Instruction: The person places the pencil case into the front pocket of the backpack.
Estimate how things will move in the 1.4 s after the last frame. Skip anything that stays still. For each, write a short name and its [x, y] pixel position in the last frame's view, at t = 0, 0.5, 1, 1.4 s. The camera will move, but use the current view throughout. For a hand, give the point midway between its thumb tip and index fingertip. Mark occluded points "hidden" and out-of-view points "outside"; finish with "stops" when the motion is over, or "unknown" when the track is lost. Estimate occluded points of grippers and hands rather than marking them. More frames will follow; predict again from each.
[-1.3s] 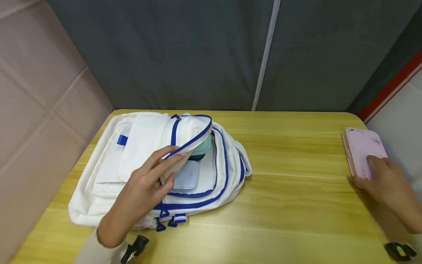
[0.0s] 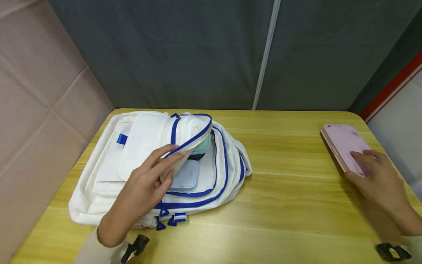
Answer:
pink pencil case: [349, 151] [327, 148] [301, 149] [279, 159]
right hand: [355, 164] [335, 162] [313, 168] [293, 179]

